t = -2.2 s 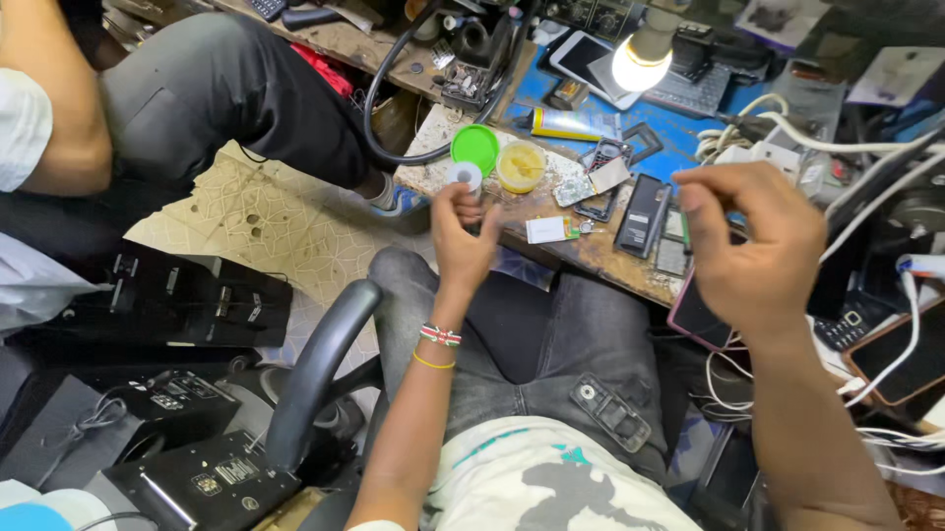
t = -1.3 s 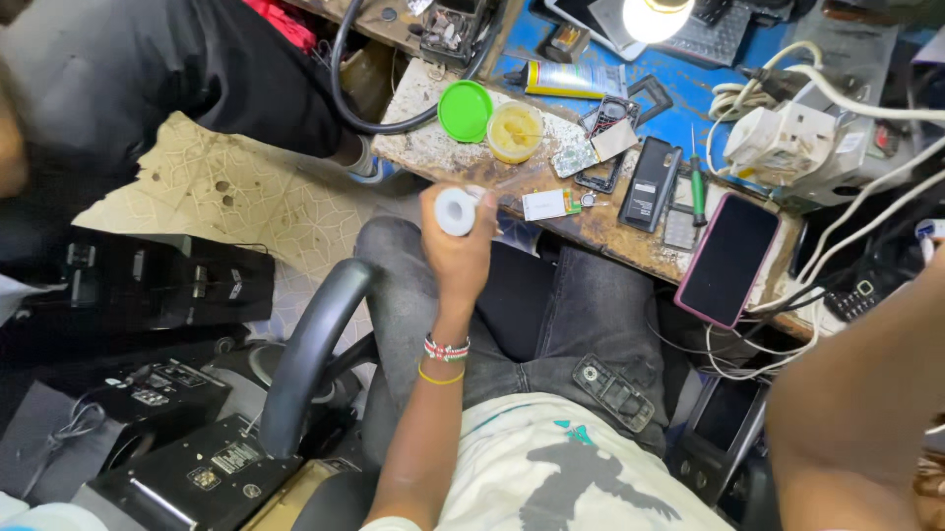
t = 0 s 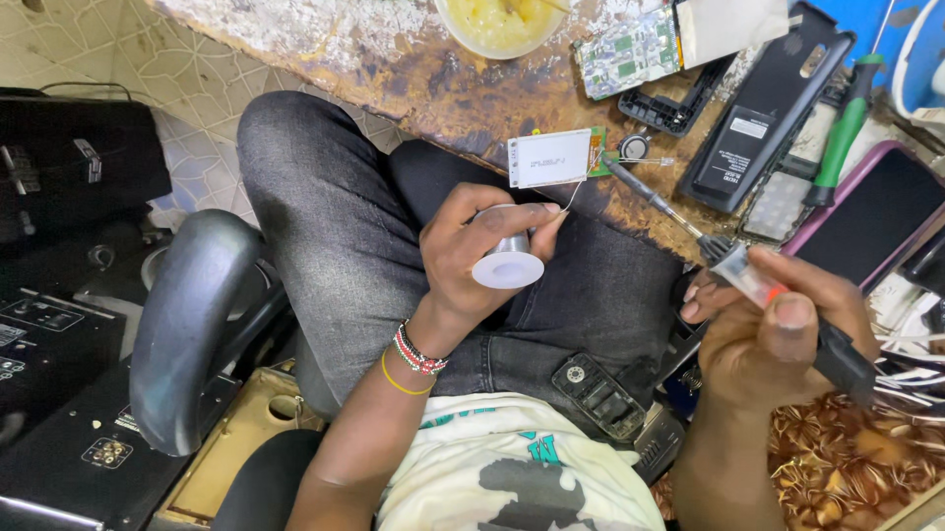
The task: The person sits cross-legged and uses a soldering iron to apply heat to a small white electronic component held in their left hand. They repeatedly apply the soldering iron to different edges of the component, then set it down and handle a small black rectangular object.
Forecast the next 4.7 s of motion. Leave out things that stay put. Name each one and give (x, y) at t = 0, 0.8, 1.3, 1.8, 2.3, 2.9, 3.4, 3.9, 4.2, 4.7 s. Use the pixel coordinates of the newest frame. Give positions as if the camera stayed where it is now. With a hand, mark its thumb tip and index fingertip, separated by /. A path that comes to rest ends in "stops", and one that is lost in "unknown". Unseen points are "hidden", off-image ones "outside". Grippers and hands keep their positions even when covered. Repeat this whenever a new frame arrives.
white solder wire spool: (508, 260) (506, 259) (482, 267) (368, 161) (394, 90) stops
soldering iron: (734, 265) (739, 255) (738, 257) (742, 264) (790, 333) (743, 249) (734, 246) (716, 263) (711, 270) (709, 270)
left hand: (554, 215)/(547, 208) (553, 216)/(548, 207) (530, 213)/(520, 205) (405, 162)/(342, 122) (419, 141)/(296, 93) (561, 192)/(560, 123) stops
right hand: (783, 303)/(757, 261) (787, 284)/(760, 241) (779, 285)/(759, 241) (791, 296)/(770, 253) (773, 342)/(792, 337) (778, 268)/(781, 248) (764, 264)/(768, 244) (733, 284)/(757, 257) (721, 289)/(746, 264) (720, 295)/(745, 267)

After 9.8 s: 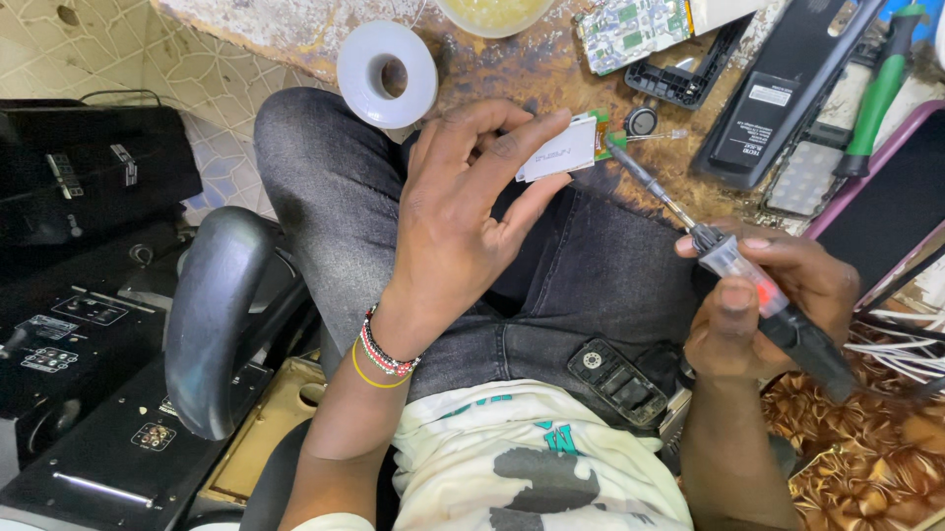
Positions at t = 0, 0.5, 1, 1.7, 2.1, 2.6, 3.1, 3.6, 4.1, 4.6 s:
soldering iron: (723, 257) (728, 260) (726, 257) (724, 255) (729, 258) (720, 255) (724, 257) (723, 257) (720, 254) (884, 401)
small white LCD screen: (563, 148) (563, 149) (561, 148) (561, 149) (563, 149) (562, 146) (561, 146) (553, 150) (552, 149) (556, 249)
left hand: (561, 169)/(557, 114) (562, 171)/(558, 116) (562, 170)/(554, 113) (564, 171)/(552, 116) (562, 171)/(553, 113) (562, 172)/(551, 114) (562, 172)/(549, 113) (556, 174)/(540, 117) (553, 176)/(535, 115) (565, 278)/(534, 216)
right hand: (732, 283)/(762, 253) (738, 285)/(768, 252) (735, 282)/(766, 249) (740, 281)/(760, 248) (743, 284)/(770, 251) (734, 280)/(762, 251) (734, 282)/(769, 253) (733, 280)/(766, 251) (725, 279)/(760, 248) (843, 435)/(882, 439)

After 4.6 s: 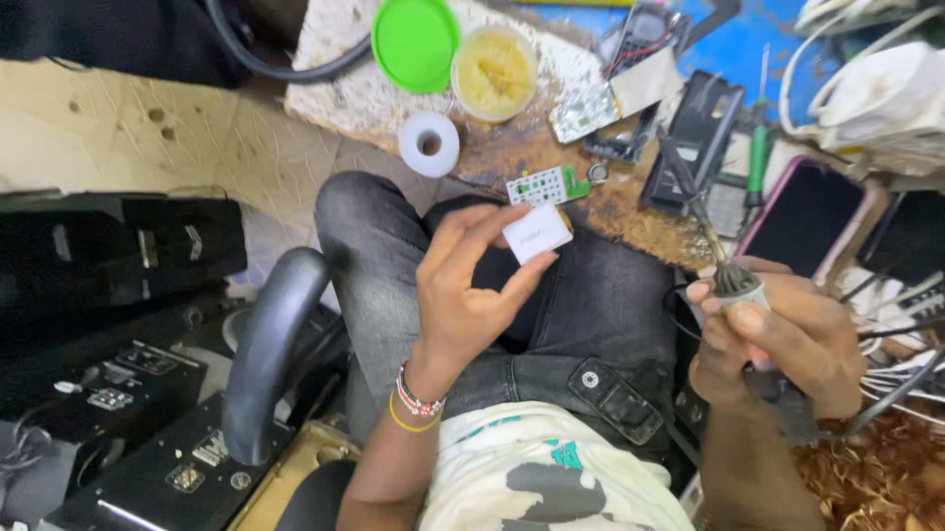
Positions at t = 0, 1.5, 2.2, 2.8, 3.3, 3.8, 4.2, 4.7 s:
soldering iron: (738, 292) outside outside outside outside outside (814, 456) (632, 222)
small white LCD screen: (537, 233) outside outside outside outside outside (547, 374) (507, 263)
left hand: (546, 255)/(521, 210) outside outside outside outside outside (552, 403)/(537, 350) (519, 278)/(496, 242)
right hand: (723, 322)/(742, 316) outside outside outside outside outside (799, 515)/(808, 467) (576, 262)/(591, 244)

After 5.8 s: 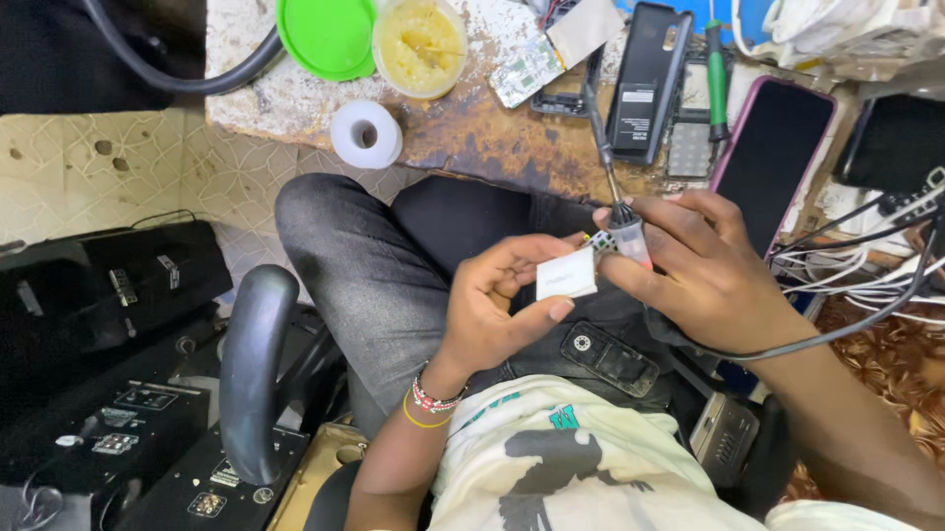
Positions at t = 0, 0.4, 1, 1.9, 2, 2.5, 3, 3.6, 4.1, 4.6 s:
soldering iron: (629, 236) (726, 228) (844, 273) (650, 211) (651, 206) (616, 55) (632, 8) (602, 35) (592, 103) (602, 176)
small white LCD screen: (565, 274) (658, 253) (711, 241) (525, 81) (523, 92) (503, 90) (490, 157) (430, 248) (456, 241) (479, 244)
small green keypad circuit board: (602, 242) (680, 245) (726, 230) (715, 226) stops
phone circuit board with grey screen: (555, 52) (555, 52) (555, 52) (555, 52) (555, 52) (559, 49) (563, 58) (556, 94) (539, 155) (535, 155)
black phone housing with red wires: (569, 74) (569, 74) (569, 74) (569, 74) (569, 74) (569, 74) (569, 74) (516, 75) (504, 159) (508, 152)
left hand: (568, 306)/(563, 254) (657, 276)/(664, 240) (700, 253)/(708, 238) (541, 100)/(516, 76) (538, 109)/(512, 87) (513, 105)/(501, 89) (502, 175)/(480, 144) (443, 269)/(423, 232) (474, 254)/(444, 218) (498, 263)/(469, 220)
right hand: (630, 252)/(603, 261) (717, 266)/(698, 254) (783, 302)/(786, 300) (612, 247)/(613, 236) (611, 241)/(614, 230) (533, 117)/(566, 78) (517, 86)/(579, 14) (525, 142)/(543, 62) (517, 204)/(541, 137) (533, 255)/(562, 218)

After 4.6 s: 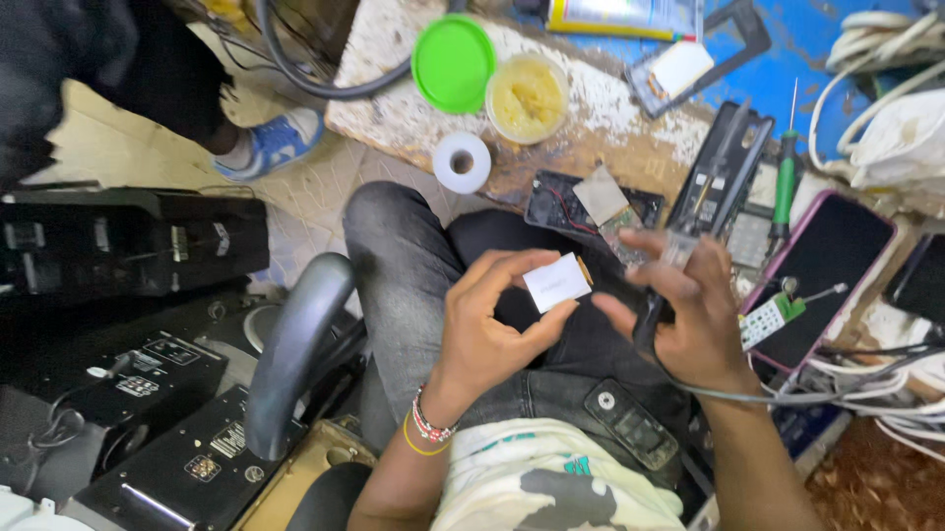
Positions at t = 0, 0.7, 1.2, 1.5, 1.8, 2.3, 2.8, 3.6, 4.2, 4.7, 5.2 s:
soldering iron: (678, 251) (632, 299) (647, 298) (656, 294) (661, 289) (684, 244) (688, 237) (684, 238) (677, 240) (625, 248) (705, 250)
small white LCD screen: (557, 282) (575, 321) (581, 321) (585, 311) (578, 298) (573, 243) (578, 196) (584, 187) (585, 203) (577, 194) (566, 209)
phone circuit board with grey screen: (614, 217) (614, 217) (614, 217) (614, 217) (614, 217) (623, 216) (631, 206) (625, 199) (604, 193) (584, 194) (584, 194)
black phone housing with red wires: (588, 208) (588, 208) (588, 208) (588, 208) (588, 208) (592, 189) (613, 166) (622, 170) stops
left hand: (568, 303)/(554, 259) (592, 341)/(581, 302) (597, 347)/(586, 306) (606, 340)/(589, 289) (588, 314)/(581, 273) (581, 259)/(573, 215) (584, 205)/(576, 163) (602, 207)/(586, 155) (597, 223)/(575, 171) (585, 213)/(573, 158) (572, 230)/(565, 181)
right hand: (595, 305)/(634, 277) (594, 347)/(594, 331) (610, 334)/(609, 330) (608, 335)/(614, 326) (607, 327)/(620, 312) (614, 297)/(639, 260) (618, 273)/(643, 242) (615, 277)/(640, 245) (616, 267)/(631, 252) (580, 281)/(586, 260) (672, 319)/(685, 268)

